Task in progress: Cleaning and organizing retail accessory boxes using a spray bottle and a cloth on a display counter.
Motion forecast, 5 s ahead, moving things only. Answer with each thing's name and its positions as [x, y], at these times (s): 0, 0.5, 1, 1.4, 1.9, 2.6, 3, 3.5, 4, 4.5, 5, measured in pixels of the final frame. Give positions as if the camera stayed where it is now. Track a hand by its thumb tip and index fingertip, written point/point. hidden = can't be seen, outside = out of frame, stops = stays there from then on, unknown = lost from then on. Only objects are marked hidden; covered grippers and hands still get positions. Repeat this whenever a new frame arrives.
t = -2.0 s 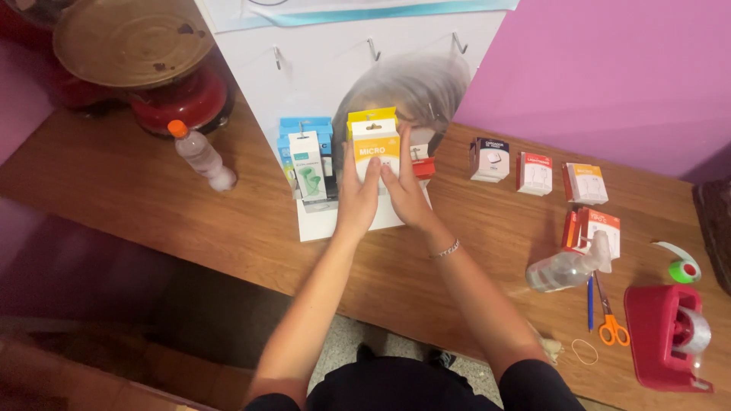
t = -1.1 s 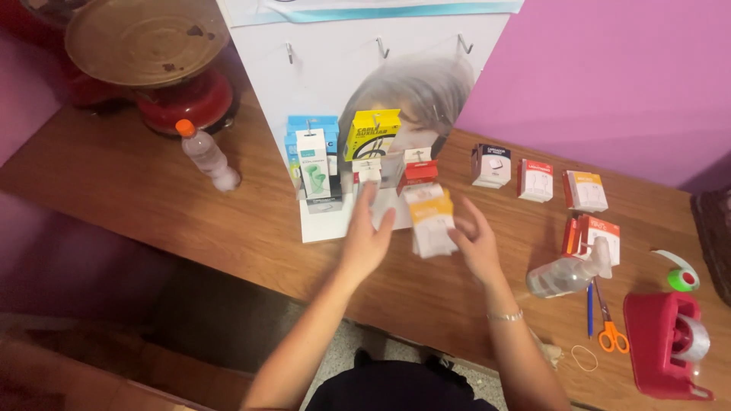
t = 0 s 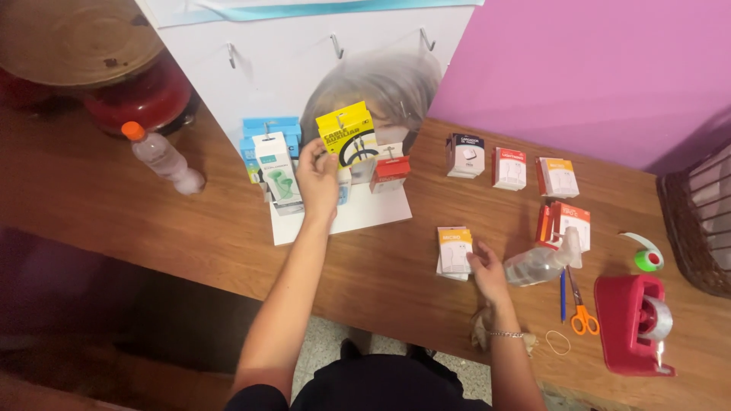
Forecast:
yellow auxiliary cable box: [348, 135] [354, 156] [356, 156] [352, 155] [352, 157] [349, 155] [349, 156] [351, 158] [439, 153] [479, 163] [383, 241]
left hand: [335, 157]/[324, 138] [337, 175]/[328, 158] [335, 166]/[333, 154] [333, 168]/[329, 156] [338, 165]/[331, 149] [327, 156]/[333, 150] [334, 161]/[334, 150] [330, 147]/[332, 137] [340, 202]/[353, 219] [292, 244]/[361, 213] [361, 262]/[412, 244]
right hand: [466, 254]/[478, 242] [467, 255]/[477, 243] [471, 251]/[479, 242] [481, 262]/[485, 250] [477, 258]/[477, 244] [373, 178]/[372, 164] [370, 178]/[374, 159] [383, 175]/[374, 164] [426, 176]/[416, 157] [449, 185]/[424, 163] [409, 265]/[404, 256]

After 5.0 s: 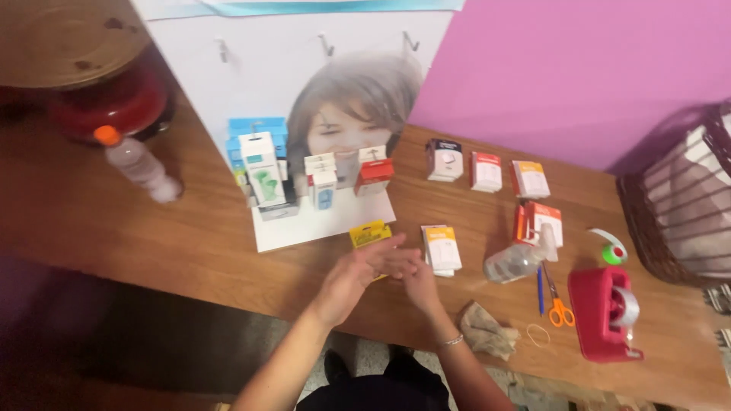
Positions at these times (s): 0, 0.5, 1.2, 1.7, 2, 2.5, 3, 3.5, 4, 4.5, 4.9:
yellow auxiliary cable box: [371, 242] [389, 273] [389, 273] [389, 273] [389, 273] [389, 273] [389, 273] [389, 273] [389, 273] [389, 274] [422, 268]
beige cleaning cloth: [488, 331] [488, 331] [532, 342] [519, 336] [504, 312] [520, 291] [516, 294] [531, 301] [518, 336] [489, 330] [490, 270]
clear spray bottle: [520, 259] [520, 259] [520, 259] [525, 258] [532, 312] [523, 350] [526, 332] [539, 292] stops
left hand: [357, 254]/[406, 237] [466, 355]/[437, 354] [503, 351]/[494, 323] [472, 329]/[461, 319] [471, 302]/[445, 289] [470, 282]/[462, 272] [463, 280]/[456, 271] [484, 314]/[477, 280] [476, 300]/[473, 298] [399, 285]/[362, 271] [433, 287]/[412, 259]
right hand: [397, 264]/[392, 256] [422, 286]/[421, 281] [547, 283]/[555, 273] [516, 250]/[539, 222] [521, 310]/[522, 297] [503, 343]/[513, 336] [513, 333]/[515, 315] [532, 306]/[548, 276] [474, 335]/[474, 307] [485, 324]/[466, 313] [448, 280]/[453, 263]

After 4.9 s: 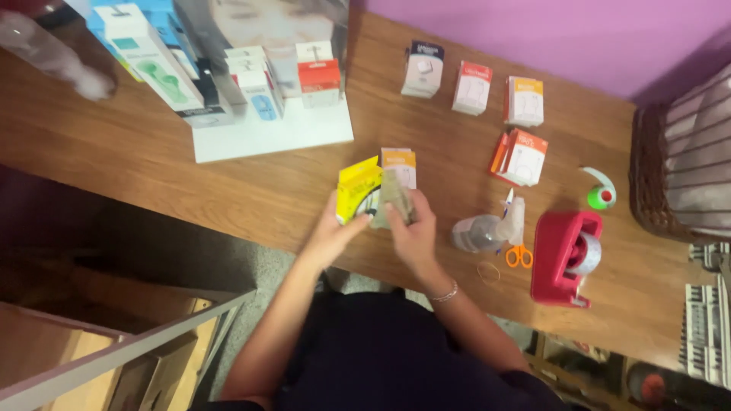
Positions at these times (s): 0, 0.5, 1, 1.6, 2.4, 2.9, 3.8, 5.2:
yellow auxiliary cable box: [359, 192] [323, 195] [278, 188] [293, 192] [322, 225] [361, 244] [355, 246] [345, 245]
beige cleaning cloth: [394, 200] [340, 164] [298, 182] [319, 167] [411, 228] [422, 219] [407, 227] [382, 207]
left hand: [366, 213]/[352, 181] [316, 195]/[318, 171] [280, 216]/[289, 167] [294, 226]/[300, 166] [319, 276]/[327, 195] [358, 296]/[365, 214] [362, 288]/[362, 211] [330, 237]/[367, 229]
right hand: [385, 207]/[393, 189] [333, 176]/[338, 169] [292, 211]/[288, 191] [322, 197]/[321, 187] [438, 186]/[389, 179] [399, 240]/[404, 215] [388, 230]/[382, 222] [376, 215]/[370, 215]

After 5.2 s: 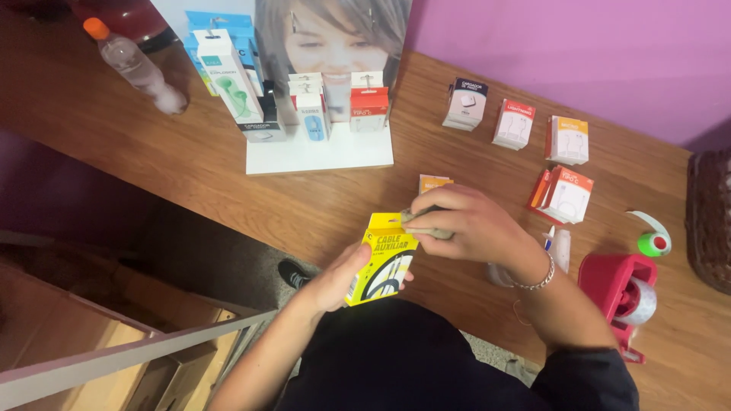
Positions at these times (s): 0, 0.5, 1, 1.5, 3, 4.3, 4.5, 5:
yellow auxiliary cable box: [383, 260] [378, 269] [380, 267] [383, 271] [400, 267] [376, 228] [369, 217] [398, 243]
beige cleaning cloth: [425, 224] [419, 233] [467, 232] [444, 249] [410, 234] [414, 267] [426, 263] [428, 257]
left hand: [370, 249]/[406, 247] [368, 262]/[400, 251] [358, 306]/[397, 241] [376, 318]/[400, 242] [397, 284]/[397, 221] [385, 257]/[375, 203] [371, 248]/[366, 201] [382, 250]/[386, 221]
right hand: [418, 232]/[413, 230] [414, 234]/[408, 235] [452, 234]/[449, 224] [421, 259]/[416, 250] [403, 259]/[408, 251] [408, 270]/[401, 273] [418, 269]/[411, 266] [414, 262]/[410, 255]

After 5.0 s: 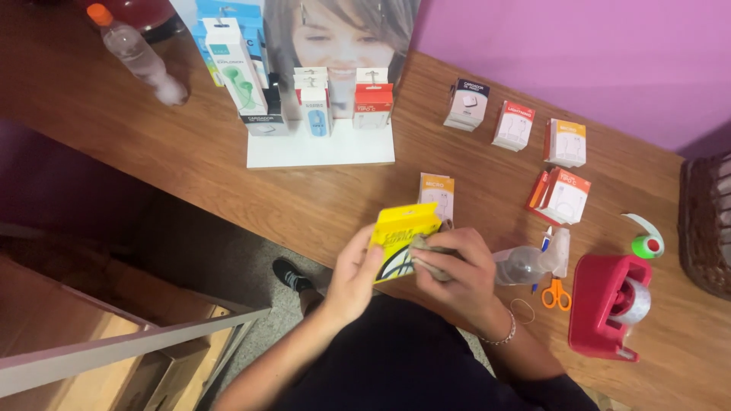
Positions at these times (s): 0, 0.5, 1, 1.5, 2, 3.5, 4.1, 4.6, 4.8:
yellow auxiliary cable box: [400, 240] [367, 216] [352, 206] [372, 230] [370, 234] [380, 246] [361, 229] [354, 216] [365, 211]
beige cleaning cloth: [431, 253] [414, 236] [398, 257] [402, 230] [387, 255] [420, 246] [409, 244] [400, 242] [378, 270]
left hand: [384, 246]/[389, 218] [354, 234]/[355, 209] [327, 203]/[338, 195] [354, 204]/[375, 211] [351, 204]/[373, 221] [377, 237]/[381, 209] [350, 201]/[357, 207] [353, 205]/[356, 204] [369, 204]/[381, 187]
right hand: [417, 258]/[413, 251] [403, 238]/[401, 232] [384, 257]/[380, 248] [396, 241]/[391, 241] [384, 271]/[380, 266] [405, 245]/[401, 247] [399, 243]/[396, 241] [382, 258]/[380, 256] [373, 271]/[371, 275]

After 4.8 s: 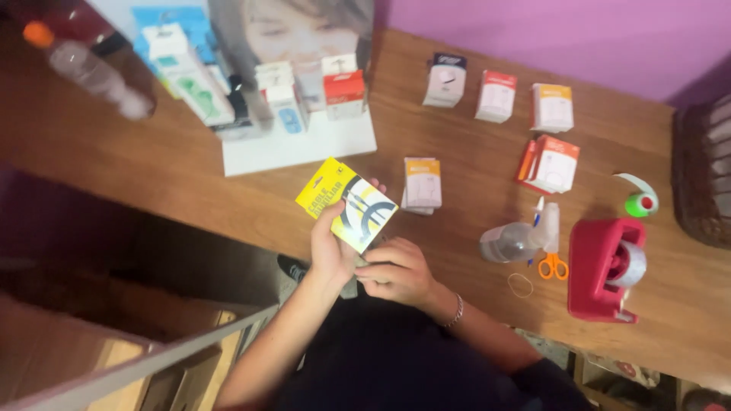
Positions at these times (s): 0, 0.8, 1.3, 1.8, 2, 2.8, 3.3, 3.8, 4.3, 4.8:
white and orange Micro cable box: [423, 183] [423, 183] [423, 183] [427, 179] [423, 183] [390, 183] [356, 191] [344, 175] [331, 167] [348, 155]
yellow auxiliary cable box: [347, 205] [480, 157] stops
beige cleaning cloth: [364, 267] [469, 313] [478, 311] [435, 292] [423, 295] [410, 212] [383, 210] [353, 213] [370, 202] [333, 182]
left hand: [347, 202]/[359, 180] [518, 159]/[477, 110] [466, 183]/[438, 135] [448, 195]/[401, 149] [433, 196]/[402, 146] [406, 232]/[390, 147] [339, 147]/[383, 167] [333, 134]/[359, 160] [295, 133]/[356, 144] [325, 165]/[345, 133]
right hand: [360, 268]/[358, 274] [458, 305]/[462, 300] [473, 303]/[475, 298] [469, 253]/[447, 256] [445, 261]/[429, 255] [407, 213]/[403, 208] [386, 212]/[376, 213] [353, 223]/[344, 220] [369, 208]/[361, 203] [334, 190]/[324, 183]

